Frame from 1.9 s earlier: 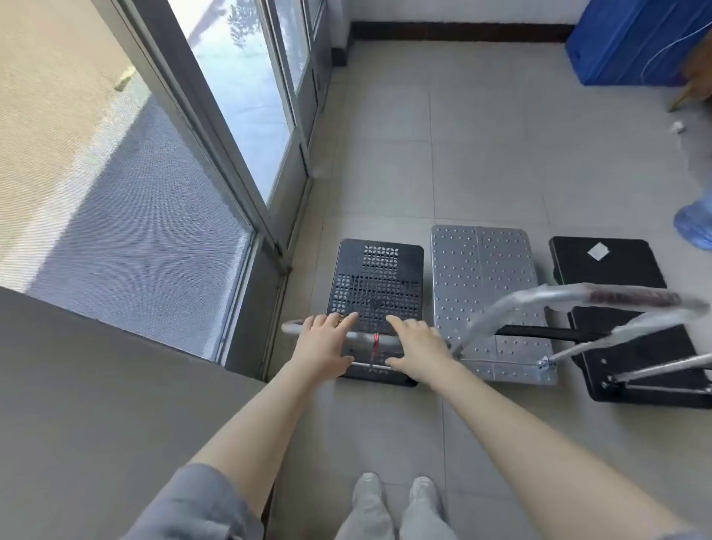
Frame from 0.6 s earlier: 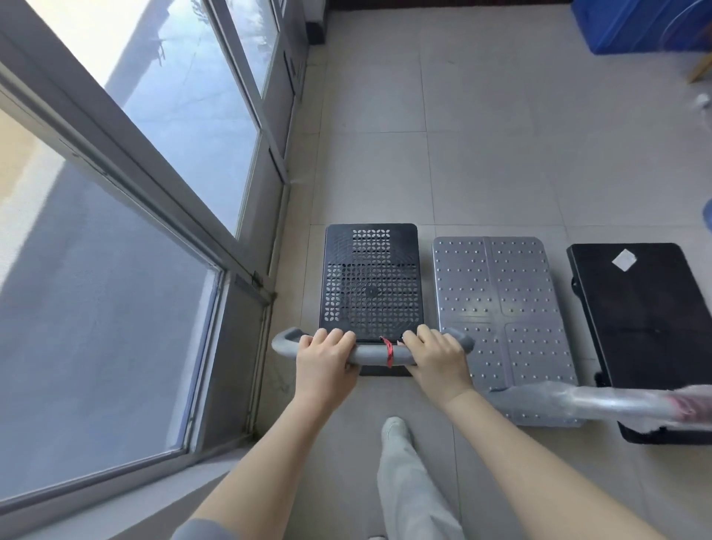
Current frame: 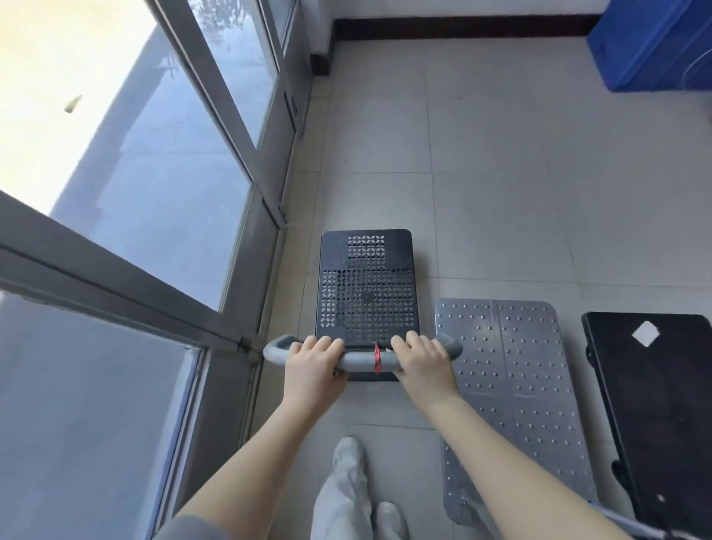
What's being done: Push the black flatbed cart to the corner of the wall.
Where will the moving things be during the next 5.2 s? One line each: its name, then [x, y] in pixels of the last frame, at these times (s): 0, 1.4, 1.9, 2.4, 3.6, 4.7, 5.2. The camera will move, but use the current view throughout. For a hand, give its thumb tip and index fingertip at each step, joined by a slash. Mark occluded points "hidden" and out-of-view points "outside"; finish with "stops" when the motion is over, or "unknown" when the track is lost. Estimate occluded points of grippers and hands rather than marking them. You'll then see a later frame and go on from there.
black perforated flatbed cart: [368, 304] [376, 23] outside outside outside outside outside
left hand: [333, 382]/[331, 367] [356, 83]/[357, 75] [351, 22]/[353, 9] outside outside outside outside
right hand: [405, 383]/[403, 359] [396, 102]/[397, 69] [390, 34]/[390, 12] outside outside outside outside

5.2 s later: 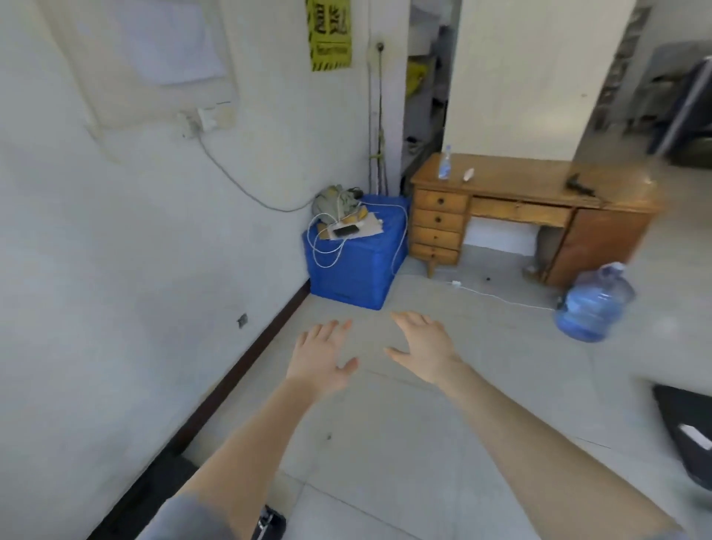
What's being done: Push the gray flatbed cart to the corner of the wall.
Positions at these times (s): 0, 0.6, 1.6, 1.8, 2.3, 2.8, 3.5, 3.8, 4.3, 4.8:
left hand: [357, 354]/[349, 315] outside unknown
right hand: [385, 345]/[391, 308] outside unknown

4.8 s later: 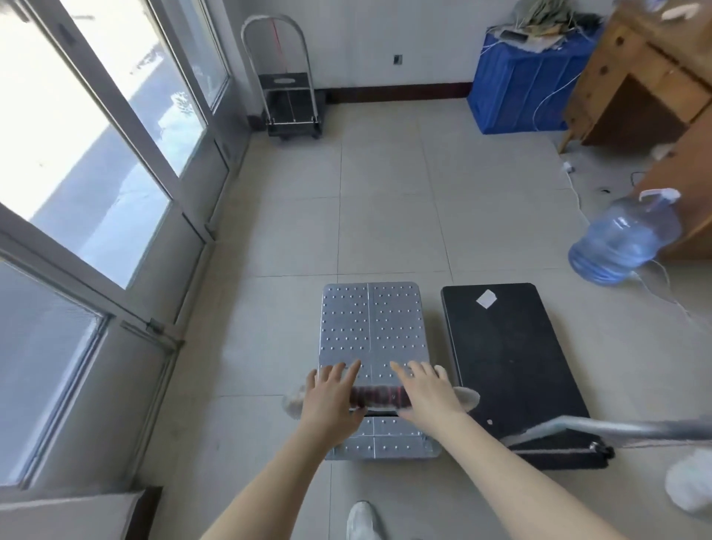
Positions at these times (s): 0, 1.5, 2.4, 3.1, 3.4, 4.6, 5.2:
gray studded flatbed cart: [376, 367] [364, 260] [369, 188] [363, 148] [363, 131] [357, 93] [357, 88]
left hand: [366, 404]/[358, 359] [348, 212]/[344, 210] [364, 122]/[360, 122] [353, 78]/[351, 79] [352, 62]/[350, 62] [347, 24]/[345, 24] [348, 17]/[346, 18]
right hand: [398, 405]/[392, 357] [368, 212]/[368, 205] [379, 121]/[378, 117] [366, 76]/[367, 75] [364, 59]/[364, 58] [356, 23]/[358, 23] [357, 17]/[358, 17]

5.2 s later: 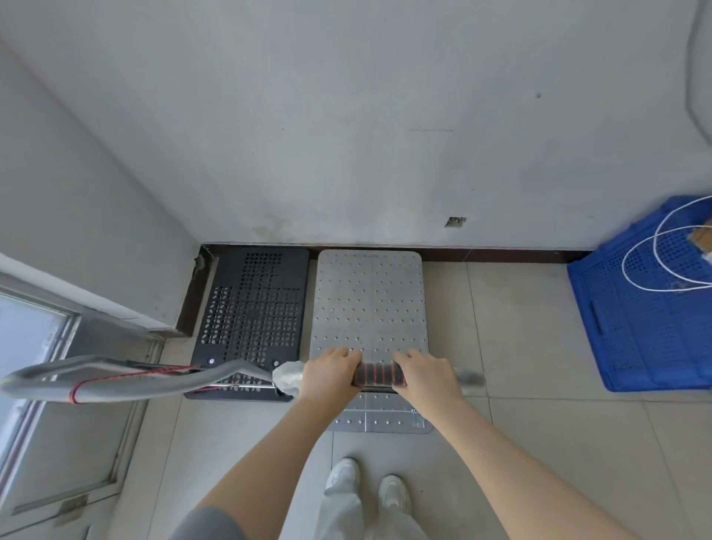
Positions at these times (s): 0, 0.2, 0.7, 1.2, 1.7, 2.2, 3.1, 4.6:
left hand: [363, 370]/[355, 360] [361, 365]/[354, 354] [374, 388]/[383, 328] [528, 323]/[550, 239] outside unknown
right hand: [391, 376]/[395, 356] [391, 370]/[393, 346] [387, 391]/[394, 329] [542, 324]/[592, 251] unknown

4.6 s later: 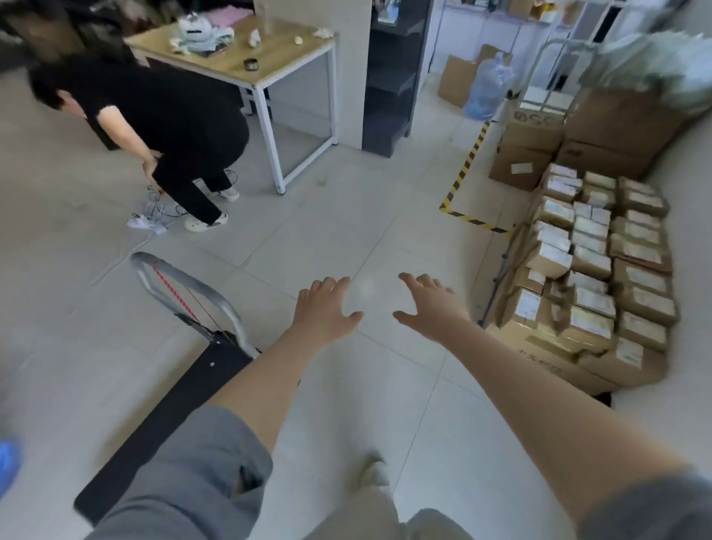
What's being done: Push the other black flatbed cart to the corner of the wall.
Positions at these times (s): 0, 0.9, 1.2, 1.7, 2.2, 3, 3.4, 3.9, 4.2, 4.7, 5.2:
black flatbed cart with white sticker: [172, 418] [172, 418] [172, 418] [172, 418] [172, 418] [182, 430] [146, 474] outside outside outside outside
left hand: [361, 309]/[347, 274] [212, 253]/[173, 255] [173, 272]/[134, 292] [151, 265]/[122, 295] [202, 251]/[184, 274] [179, 319]/[183, 320] [128, 381]/[132, 383] [18, 509]/outside outside outside outside
right hand: [395, 309]/[402, 270] [227, 222]/[200, 210] [172, 253]/[130, 250] [151, 249]/[107, 267] [169, 246]/[142, 265] [142, 297]/[138, 293] [91, 355]/[85, 351] outside outside outside outside

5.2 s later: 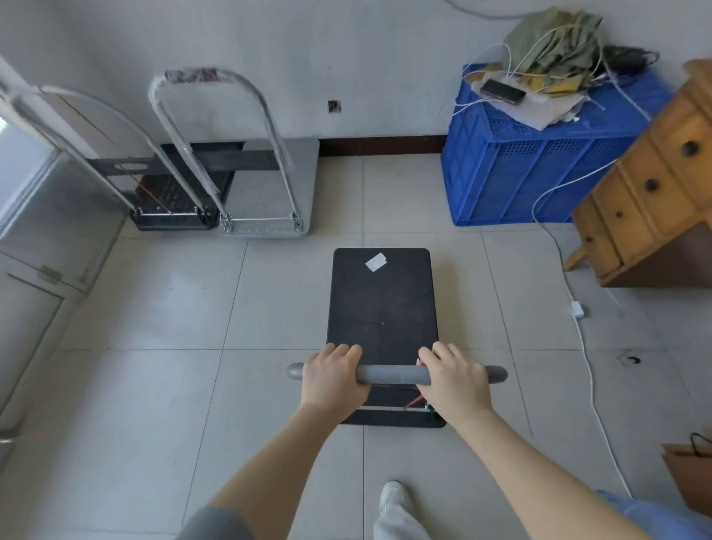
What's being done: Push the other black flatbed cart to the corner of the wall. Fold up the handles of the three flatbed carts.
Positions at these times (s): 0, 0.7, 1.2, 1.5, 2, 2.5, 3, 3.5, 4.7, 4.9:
black flatbed cart with white sticker: [383, 332] [368, 206] [366, 150] [365, 121] [360, 97] [355, 87] [331, 64] [309, 75] stops
left hand: [350, 397]/[349, 380] [344, 206]/[343, 190] [336, 141]/[336, 128] [343, 114]/[342, 100] [346, 90]/[341, 81] [348, 81]/[344, 77] [316, 59]/[317, 38] [244, 70]/[242, 60] [249, 93]/[246, 86] [249, 93]/[246, 86]
right hand: [429, 379]/[434, 373] [396, 199]/[400, 185] [378, 144]/[383, 126] [381, 117]/[386, 101] [378, 98]/[382, 83] [377, 97]/[383, 82] [334, 72]/[343, 58] [303, 89]/[316, 87] [302, 103]/[311, 88] [308, 102]/[316, 87]

